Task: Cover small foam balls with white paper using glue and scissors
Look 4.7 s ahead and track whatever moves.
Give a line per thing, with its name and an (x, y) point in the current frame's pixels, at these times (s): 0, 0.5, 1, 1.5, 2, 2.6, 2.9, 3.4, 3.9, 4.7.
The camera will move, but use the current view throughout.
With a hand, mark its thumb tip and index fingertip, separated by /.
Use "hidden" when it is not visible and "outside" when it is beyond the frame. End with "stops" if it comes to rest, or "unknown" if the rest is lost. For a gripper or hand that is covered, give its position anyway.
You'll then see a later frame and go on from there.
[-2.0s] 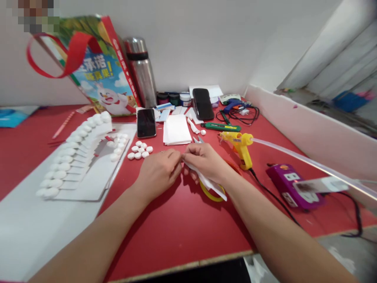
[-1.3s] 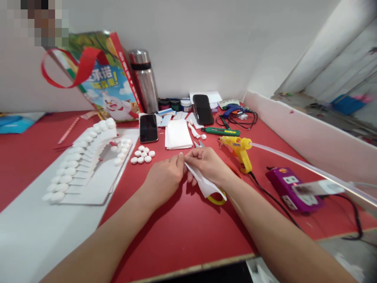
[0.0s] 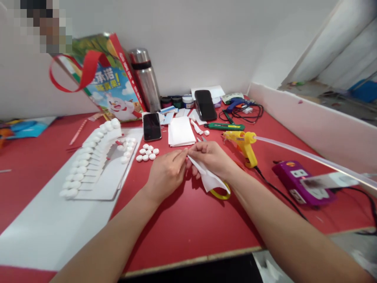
white tissue paper with a rolled ball tip: (207, 177) (206, 175) (204, 177) (203, 173) (205, 173) (205, 179) (206, 181) (206, 177) (202, 171) (204, 178)
left hand: (186, 159)/(189, 153) (186, 152)/(192, 149) (184, 156)/(190, 154) (184, 154)/(187, 153) (184, 154)/(185, 153) (181, 156)/(186, 156) (183, 156)/(187, 156) (184, 155)/(190, 151) (182, 151)/(186, 151) (183, 157)/(189, 153)

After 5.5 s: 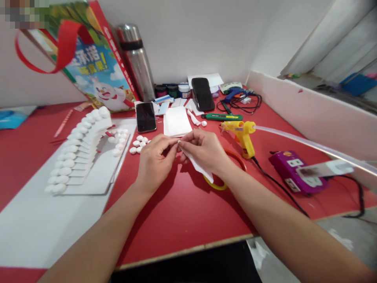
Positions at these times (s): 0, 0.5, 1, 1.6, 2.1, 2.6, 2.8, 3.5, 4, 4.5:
white tissue paper with a rolled ball tip: (199, 167) (201, 158) (202, 164) (199, 169) (200, 170) (196, 165) (194, 159) (194, 164) (200, 164) (181, 145)
right hand: (180, 141)/(182, 143) (179, 138)/(179, 142) (179, 144)/(185, 148) (181, 142)/(181, 147) (182, 143)/(182, 148) (178, 141)/(181, 147) (188, 124)/(181, 143) (178, 142)/(181, 148) (182, 142)/(184, 148) (179, 145)/(185, 151)

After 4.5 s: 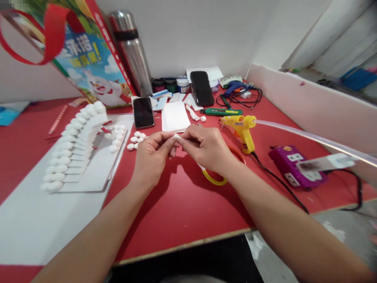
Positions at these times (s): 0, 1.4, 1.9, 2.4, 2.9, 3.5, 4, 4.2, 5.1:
white tissue paper with a rolled ball tip: (180, 140) (193, 154) (194, 155) (195, 151) (194, 148) (182, 137) stops
left hand: (178, 138)/(179, 136) (178, 137)/(182, 132) (180, 138)/(184, 134) (179, 138)/(184, 135) (178, 137)/(180, 134) (178, 137)/(184, 134) stops
right hand: (178, 140)/(184, 146) (174, 134)/(183, 139) (176, 138)/(182, 141) (183, 123)/(179, 139) (179, 133)/(181, 138) (175, 135)/(183, 141) (177, 137)/(180, 140) (175, 136)/(180, 140) (178, 136)/(184, 141)

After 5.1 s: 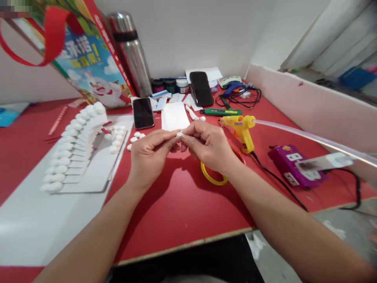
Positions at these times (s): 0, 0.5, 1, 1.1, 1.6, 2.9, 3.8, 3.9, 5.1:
left hand: (180, 140)/(185, 133) (178, 139)/(182, 135) (178, 136)/(179, 134) (177, 136)/(179, 133) (179, 139)/(184, 133) (177, 136)/(178, 131) (173, 134)/(177, 128) (174, 134)/(177, 129) (176, 136)/(179, 130)
right hand: (178, 136)/(184, 141) (175, 136)/(182, 141) (177, 137)/(181, 145) (176, 138)/(179, 146) (180, 137)/(181, 143) (180, 135)/(177, 142) (186, 122)/(173, 138) (188, 124)/(170, 137) (175, 134)/(179, 140)

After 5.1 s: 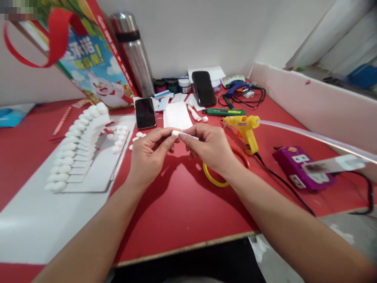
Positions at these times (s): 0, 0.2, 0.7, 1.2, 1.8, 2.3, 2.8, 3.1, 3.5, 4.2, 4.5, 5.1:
right hand: (176, 134)/(181, 141) (180, 136)/(181, 141) (179, 131)/(183, 137) (179, 133)/(183, 140) (178, 135)/(180, 141) (188, 121)/(176, 133) (176, 136)/(180, 138) (176, 135)/(180, 139) (180, 134)/(183, 139) (188, 128)/(178, 135) (182, 133)/(179, 135) (180, 135)/(186, 141)

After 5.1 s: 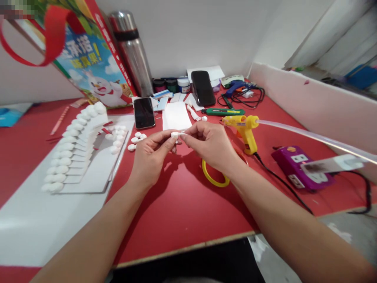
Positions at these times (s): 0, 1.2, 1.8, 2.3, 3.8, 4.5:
white tissue paper with a rolled ball tip: (176, 135) (177, 132) (178, 137) (175, 136) (176, 140) (170, 141)
left hand: (179, 138)/(181, 132) (179, 139)/(181, 126) (178, 140)/(183, 130) (178, 138)/(181, 132) (179, 140)/(180, 134) (172, 138)/(173, 132)
right hand: (179, 135)/(185, 140) (182, 137)/(181, 142) (180, 139)/(184, 145) (182, 132)/(185, 142) (177, 145)/(181, 147) (178, 136)/(172, 149)

